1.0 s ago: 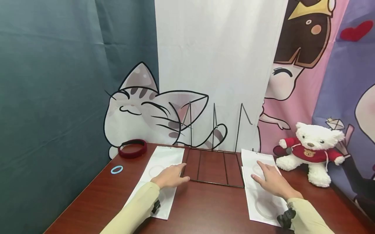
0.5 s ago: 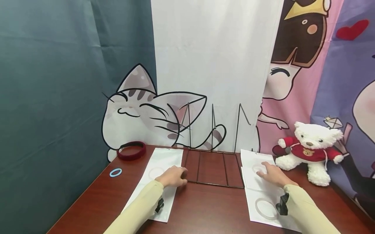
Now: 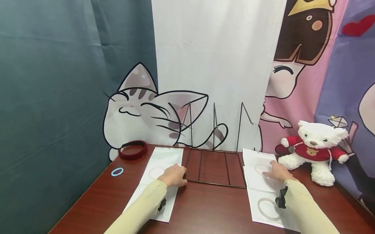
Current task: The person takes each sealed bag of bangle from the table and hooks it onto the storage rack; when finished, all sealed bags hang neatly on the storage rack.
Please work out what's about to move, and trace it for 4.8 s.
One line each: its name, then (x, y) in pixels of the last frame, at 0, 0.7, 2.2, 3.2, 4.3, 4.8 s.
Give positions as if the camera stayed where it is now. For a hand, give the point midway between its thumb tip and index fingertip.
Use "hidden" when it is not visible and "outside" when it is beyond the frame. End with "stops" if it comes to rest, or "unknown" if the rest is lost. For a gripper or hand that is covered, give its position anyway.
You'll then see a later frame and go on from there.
white sealed bag with pale bangle: (260, 168) hidden (255, 161) (253, 159) (258, 155) (259, 153)

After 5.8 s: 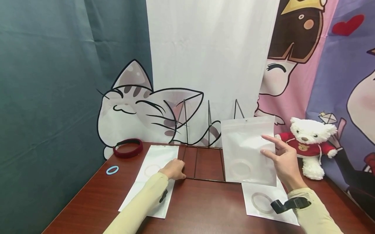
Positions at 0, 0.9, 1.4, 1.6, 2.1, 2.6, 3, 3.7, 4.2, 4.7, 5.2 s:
white sealed bag with pale bangle: (249, 150) (246, 143) (243, 132) (243, 128) (238, 126) stops
white sealed bag with brownish bangle: (267, 202) (267, 202) (267, 202) (267, 202) (267, 202) (267, 202) (267, 202) (267, 202) (267, 191) (268, 195) (265, 191)
right hand: (262, 143) (258, 135) (255, 126) (255, 124) (252, 127) (254, 140) (260, 157) (272, 172) (270, 172) (270, 176) (268, 165)

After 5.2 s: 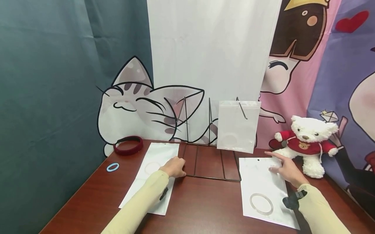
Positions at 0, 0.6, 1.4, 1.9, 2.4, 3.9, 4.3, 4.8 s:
white sealed bag with brownish bangle: (265, 191) (262, 181) (247, 150) (248, 148) (246, 145) (241, 131) stops
left hand: (183, 173) (183, 173) (182, 173) (183, 174) (183, 173) (182, 173) (182, 170) (160, 164)
right hand: (268, 163) (265, 155) (255, 129) (259, 124) (256, 120) (252, 153) (244, 168) (235, 175)

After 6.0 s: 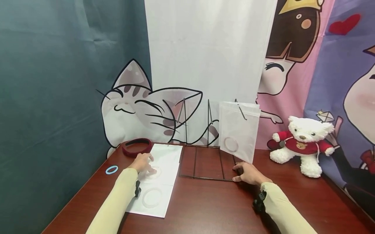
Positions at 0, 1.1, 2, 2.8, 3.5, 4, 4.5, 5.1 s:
white sealed bag with pink bangle: (162, 164) (162, 165) (166, 161) (204, 156) (209, 155) (210, 150) (210, 139) (206, 129)
left hand: (153, 168) (153, 158) (158, 156) (193, 155) (199, 151) (200, 145) (201, 134) (204, 123)

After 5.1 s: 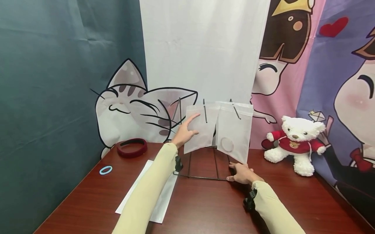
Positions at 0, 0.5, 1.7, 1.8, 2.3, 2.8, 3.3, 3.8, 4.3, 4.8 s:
white sealed bag with white bangle: (161, 197) (161, 197) (161, 197) (153, 190) (148, 186) (150, 170) (159, 161) (165, 153) (171, 149) (176, 148)
left hand: (199, 123) (191, 126) (152, 162) (152, 164) (147, 161) (145, 146) (147, 140) (149, 133) (154, 130) (157, 128)

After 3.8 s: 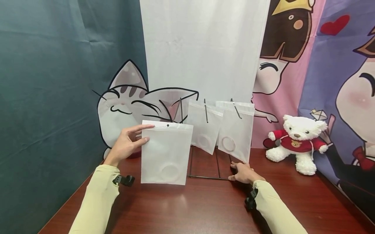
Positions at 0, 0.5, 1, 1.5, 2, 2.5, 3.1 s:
white sealed bag with white bangle: (166, 153) (172, 149) (177, 148) (175, 147) (170, 145) (173, 134) (173, 127)
left hand: (151, 134) (155, 130) (158, 129) (157, 128) (158, 125) (162, 120) (167, 118)

